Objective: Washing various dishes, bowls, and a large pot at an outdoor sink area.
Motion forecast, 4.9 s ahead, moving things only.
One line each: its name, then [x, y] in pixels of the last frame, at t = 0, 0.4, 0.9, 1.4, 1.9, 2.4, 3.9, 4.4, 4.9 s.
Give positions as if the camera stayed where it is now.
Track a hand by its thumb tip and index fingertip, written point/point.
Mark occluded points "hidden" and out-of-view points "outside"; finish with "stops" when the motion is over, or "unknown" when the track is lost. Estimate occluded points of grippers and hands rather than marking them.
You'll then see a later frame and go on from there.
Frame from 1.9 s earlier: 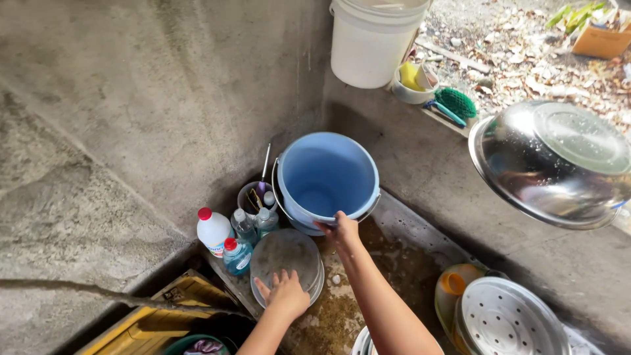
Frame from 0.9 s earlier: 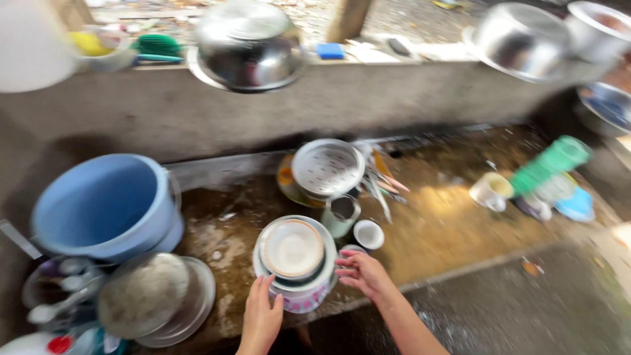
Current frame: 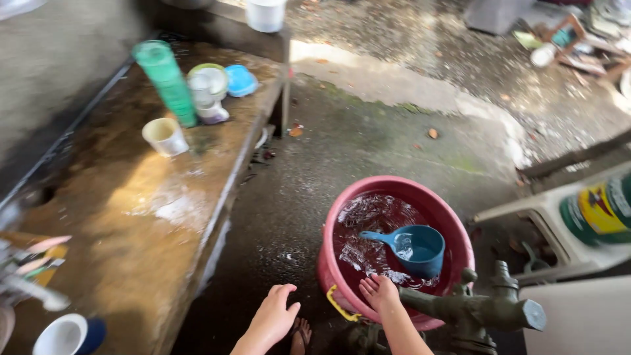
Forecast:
teal plastic water dipper: [418, 248] [418, 248] [426, 243] [362, 240] [265, 235] [191, 250] [157, 195] [152, 224] [165, 246]
left hand: [296, 302]/[291, 287] [334, 280]/[331, 268] unknown
right hand: [377, 277]/[371, 274] [385, 236]/[381, 246] [403, 241]/[396, 246] unknown

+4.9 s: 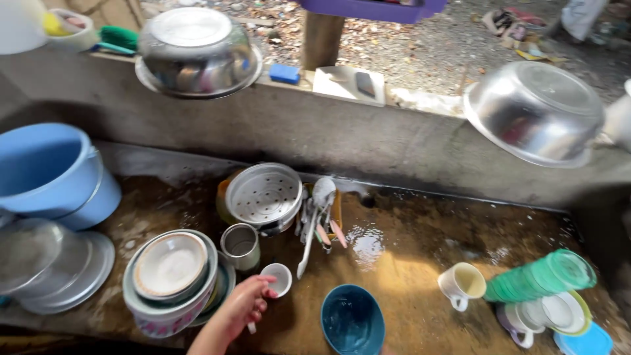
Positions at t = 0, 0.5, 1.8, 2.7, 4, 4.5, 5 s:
teal plastic water dipper: [352, 319] [344, 312] [344, 312] [344, 312] hidden hidden [320, 329]
stainless steel mixing bowl: [197, 54] [197, 54] [139, 67] [407, 257] [396, 266] [430, 305] [426, 329]
left hand: [263, 287]/[272, 281] [169, 167]/[174, 161] [73, 114]/[94, 105] [353, 302]/[370, 299] unknown
right hand: [368, 342]/[375, 324] [273, 163]/[270, 161] [341, 247]/[334, 241] [431, 319]/[425, 316] [399, 318]/[403, 313] outside outside

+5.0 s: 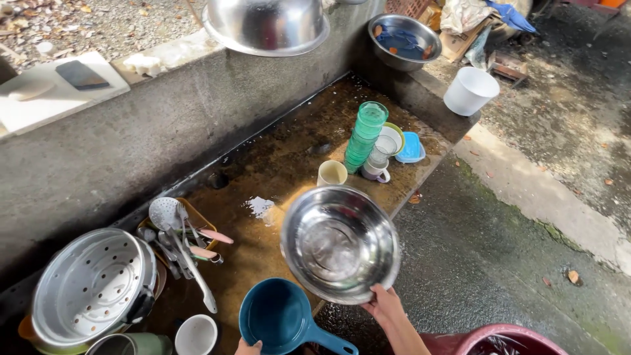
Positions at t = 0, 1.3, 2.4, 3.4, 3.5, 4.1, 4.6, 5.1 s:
teal plastic water dipper: [276, 316] [279, 316] [350, 313] [353, 306] [354, 303] [348, 301] [335, 289] [340, 279]
stainless steel mixing bowl: [340, 244] [268, 199] stops
white striped mug: hidden outside [296, 334] [300, 345] [300, 340] [290, 335] [281, 323] [295, 319]
left hand: [261, 335]/[251, 328] outside [300, 294]/[301, 300] [307, 322]/[309, 306] [291, 307]/[293, 300] [288, 307]/[284, 301] [293, 321]/[295, 311] [284, 292]/[287, 289]
right hand: [370, 286]/[372, 281] [302, 332]/[303, 345] outside [361, 354]/[372, 350] [363, 349]/[373, 346] [358, 350]/[369, 344] [346, 353]/[361, 346] [350, 346]/[364, 338]

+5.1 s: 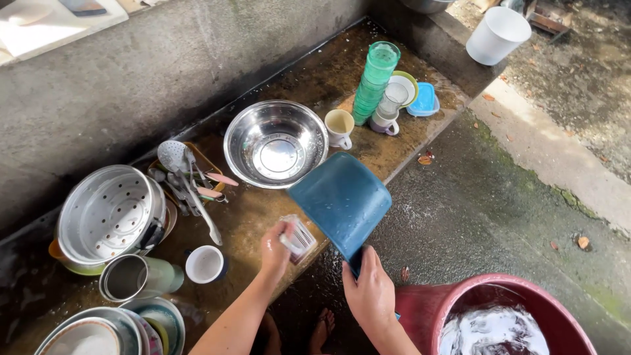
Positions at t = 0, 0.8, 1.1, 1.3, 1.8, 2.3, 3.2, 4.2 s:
teal plastic water dipper: [340, 203] outside outside [448, 354] [489, 338] [393, 269] [302, 244] [302, 244]
white striped mug: [297, 238] [358, 265] [370, 274] [362, 279] [335, 264] [287, 249] [263, 186] [281, 145]
dark blue mug with white interior: [206, 264] [206, 264] [206, 264] [206, 264] [206, 264] [206, 264] [206, 264] [222, 268]
left hand: [290, 225]/[294, 224] [333, 245]/[339, 252] [348, 252]/[345, 260] [342, 254]/[337, 263] [314, 243]/[312, 248] [258, 237]/[265, 239] [283, 216]/[281, 209] [243, 269]/[203, 256]
right hand: [347, 265]/[361, 259] outside outside outside outside [397, 325]/[397, 306] [310, 203]/[312, 203] [285, 169]/[286, 143]

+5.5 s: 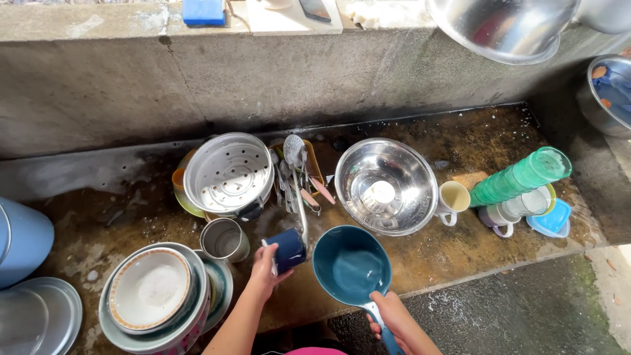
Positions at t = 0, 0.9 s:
teal plastic water dipper: [351, 265] [335, 260]
left hand: [275, 245]/[272, 245] [293, 279]/[286, 242]
right hand: [370, 295]/[369, 308] [357, 288]/[358, 292]

